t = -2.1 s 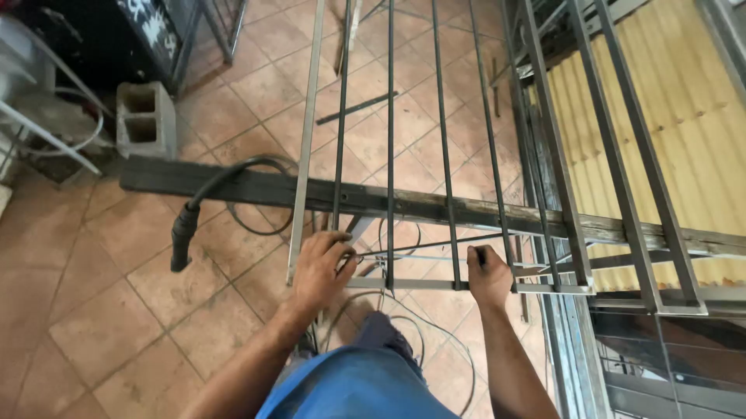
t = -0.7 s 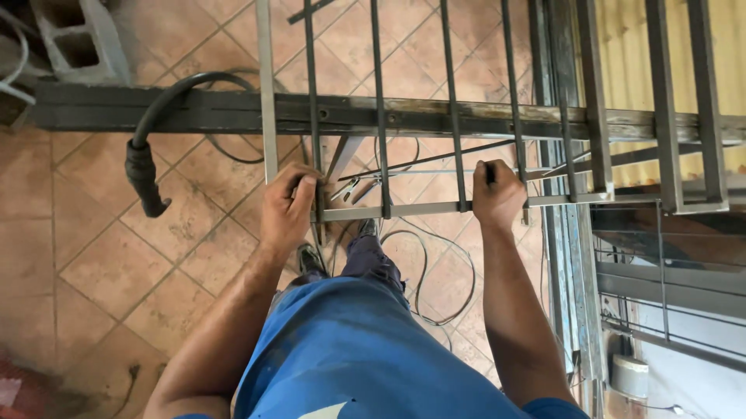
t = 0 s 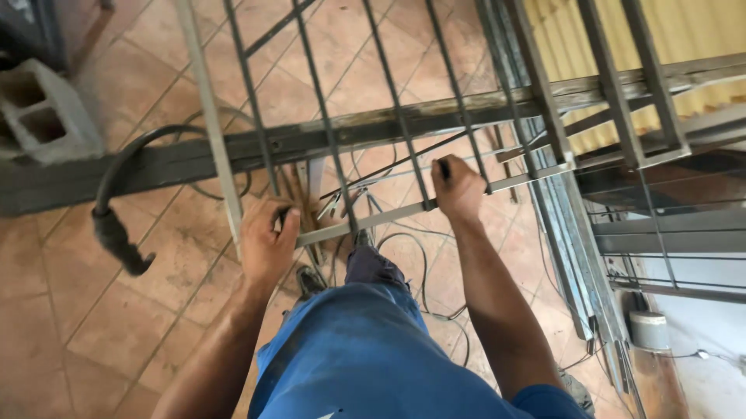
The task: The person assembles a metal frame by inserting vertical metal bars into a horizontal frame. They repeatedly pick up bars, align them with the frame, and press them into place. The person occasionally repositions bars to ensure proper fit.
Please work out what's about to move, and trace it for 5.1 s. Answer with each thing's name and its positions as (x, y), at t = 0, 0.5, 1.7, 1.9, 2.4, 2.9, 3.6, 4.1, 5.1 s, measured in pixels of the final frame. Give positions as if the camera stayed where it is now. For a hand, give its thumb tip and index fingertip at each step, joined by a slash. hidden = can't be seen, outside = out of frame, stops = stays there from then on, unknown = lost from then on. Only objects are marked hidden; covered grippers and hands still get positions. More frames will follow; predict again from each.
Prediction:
flat metal bar with holes: (396, 130) (400, 123) (411, 127) (412, 124) (404, 132) (403, 136) (393, 193) (373, 264) (402, 183)
dark round metal rod: (252, 99) outside stops
left hand: (297, 206)/(294, 211) (318, 170)/(317, 129) (319, 142)/(312, 140) (322, 147)/(315, 140) (378, 250)/(387, 244) (326, 159)/(329, 162) (316, 205)/(322, 195) (291, 270)/(314, 261) (316, 207)/(302, 204)
right hand: (436, 164)/(440, 167) (476, 138)/(478, 113) (480, 132)/(476, 107) (454, 135)/(455, 112) (423, 134)/(425, 119) (428, 142)/(430, 122) (451, 172)/(454, 161) (426, 260)/(418, 243) (440, 173)/(439, 165)

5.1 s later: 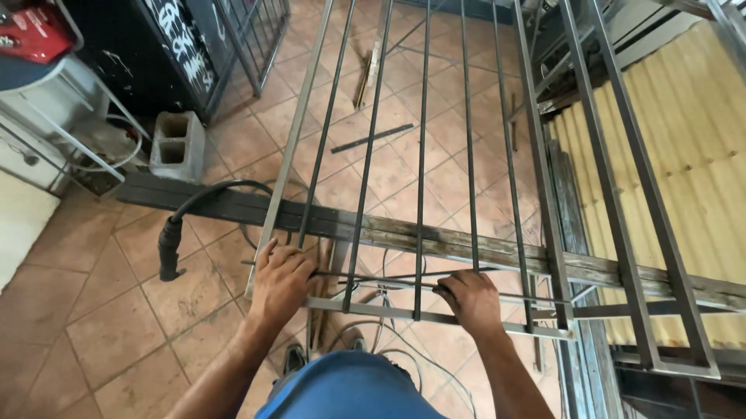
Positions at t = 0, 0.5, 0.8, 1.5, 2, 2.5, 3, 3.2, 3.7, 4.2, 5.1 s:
flat metal bar with holes: (399, 283) (401, 279) (399, 279) (402, 277) (400, 277) (401, 278) (400, 278) (400, 280) (391, 274) (397, 312) (390, 312)
dark round metal rod: (326, 122) (326, 122) (326, 122) (326, 122) (326, 122) (326, 122) (326, 122) (326, 122) (326, 122) (302, 222) (300, 229)
left hand: (322, 274)/(312, 267) (324, 271)/(316, 265) (330, 276)/(322, 263) (334, 276)/(318, 266) (334, 274)/(317, 266) (334, 275)/(316, 267) (333, 273)/(318, 264) (333, 275)/(319, 265) (331, 272)/(321, 265) (295, 258)/(293, 251) (282, 246)/(292, 229)
right hand: (438, 290)/(439, 283) (429, 285)/(443, 282) (429, 285)/(442, 283) (428, 287)/(442, 282) (430, 284)/(444, 281) (430, 285)/(443, 283) (430, 286)/(441, 283) (429, 286)/(440, 282) (394, 284)/(394, 263) (406, 323)/(416, 315) (399, 324)/(411, 323)

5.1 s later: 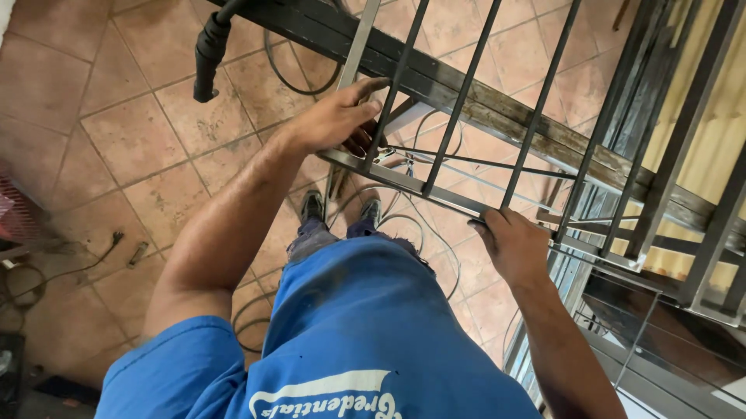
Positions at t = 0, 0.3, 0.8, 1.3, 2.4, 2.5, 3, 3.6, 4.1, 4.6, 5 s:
flat metal bar with holes: (466, 206) (466, 207) (473, 202) (500, 217) (519, 263) (516, 258) (499, 234) (493, 215) (493, 214) (519, 232) (535, 246)
dark round metal rod: (462, 95) (462, 95) (462, 95) (462, 95) (462, 95) (462, 95) (462, 95) (462, 95) (462, 95) (472, 115) (475, 121)
left hand: (377, 103)/(385, 79) (377, 104)/(390, 80) (383, 93)/(389, 85) (398, 117)/(393, 91) (421, 226)/(423, 228) (413, 244)/(407, 218) (398, 103)/(406, 92) (395, 110)/(399, 89) (400, 124)/(399, 92) (465, 172)/(451, 150) (466, 163)/(463, 149)
right hand: (474, 221)/(486, 224) (473, 221)/(484, 219) (479, 210)/(492, 208) (472, 222)/(484, 218) (509, 252)/(487, 241) (503, 247)/(482, 240) (492, 220)/(466, 219) (489, 207)/(463, 208) (490, 205)/(466, 201) (485, 206)/(465, 206) (482, 210)/(464, 209)

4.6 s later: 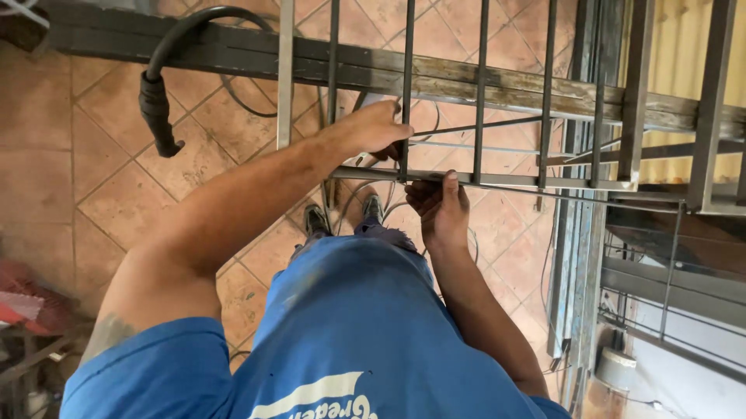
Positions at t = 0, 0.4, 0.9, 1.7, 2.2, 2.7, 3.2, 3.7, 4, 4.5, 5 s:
flat metal bar with holes: (495, 187) (514, 196) (509, 198) (496, 189) (490, 180) (477, 184) (473, 180) (480, 179) (476, 181) (475, 180) (470, 182)
dark round metal rod: (407, 91) (407, 96) (404, 96) (401, 97) (397, 88) (403, 4) stops
dark round metal rod: (480, 91) (480, 91) (480, 91) (480, 91) (480, 91) (497, 77) (473, 79) (477, 64) (477, 58) (473, 60) (488, 34)
dark round metal rod: (547, 95) (547, 95) (547, 95) (547, 95) (547, 95) (547, 95) (547, 95) (547, 95) (547, 95) (547, 95) (660, 91)
left hand: (424, 146)/(407, 129) (422, 137)/(417, 125) (419, 135)/(415, 121) (408, 128)/(401, 122) (407, 139)/(397, 137) (436, 130)/(427, 121) (450, 168)/(460, 153) (453, 165)/(460, 152) (453, 163)/(462, 150) (453, 175)/(462, 168) (521, 171)/(545, 161)
right hand: (455, 172)/(437, 179) (451, 178)/(436, 182) (449, 180)/(430, 183) (444, 176)/(426, 180) (439, 171)/(424, 183) (437, 173)/(418, 186) (432, 167)/(414, 178) (444, 166)/(410, 189) (440, 168)/(410, 190) (440, 168)/(409, 195) (442, 173)/(417, 196)

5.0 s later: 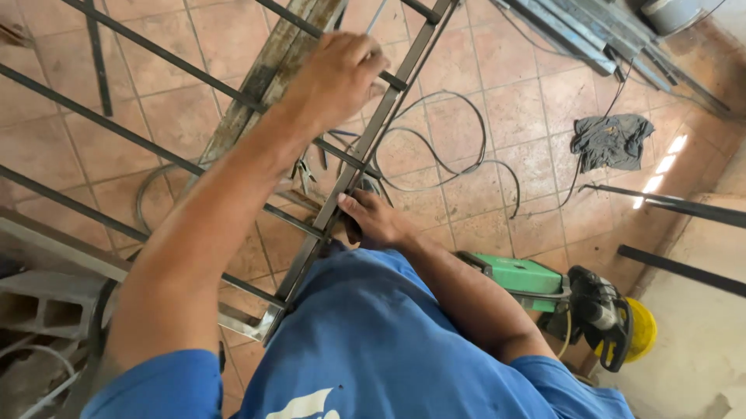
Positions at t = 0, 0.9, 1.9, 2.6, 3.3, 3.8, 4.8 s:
flat metal bar with holes: (364, 166) (363, 169) (384, 128) (388, 130) (381, 124) (363, 190) (348, 177)
dark round metal rod: (157, 149) (157, 149) (157, 149) (157, 149) (157, 149) (227, 175) (215, 172)
dark round metal rod: (326, 37) (295, 22) stops
dark round metal rod: (422, 9) (422, 9) outside outside outside stops
left hand: (382, 96)/(386, 64) (388, 99)/(383, 80) (414, 24)/(420, 2) (414, 24)/(419, 2) (349, 10)/outside (117, 219)/(136, 202) (327, 260)/(302, 256)
right hand: (339, 194)/(350, 226) (339, 193)/(360, 221) (422, 41)/(428, 71) (425, 43)/(419, 62) (449, 42)/(448, 59) (309, 281)/(279, 289) (385, 164)/(370, 148)

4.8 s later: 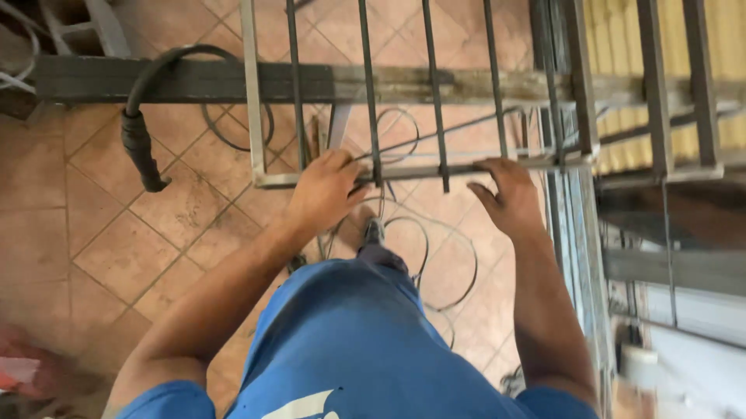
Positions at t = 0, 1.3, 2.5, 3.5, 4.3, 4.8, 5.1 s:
flat metal bar with holes: (431, 172) (425, 145) (413, 23) (415, 13) (422, 5) stops
left hand: (370, 190)/(361, 168) (364, 150)/(352, 145) (350, 16)/(334, 14) (339, 19)/(320, 12) (360, 159)/(357, 150) (362, 199)/(367, 195) (440, 266)/(443, 265)
right hand: (469, 184)/(477, 165) (474, 144)/(482, 136) (463, 28)/(481, 10) (537, 11)/(536, 9) (480, 136)/(484, 119) (393, 208)/(392, 200) (449, 298)/(455, 298)

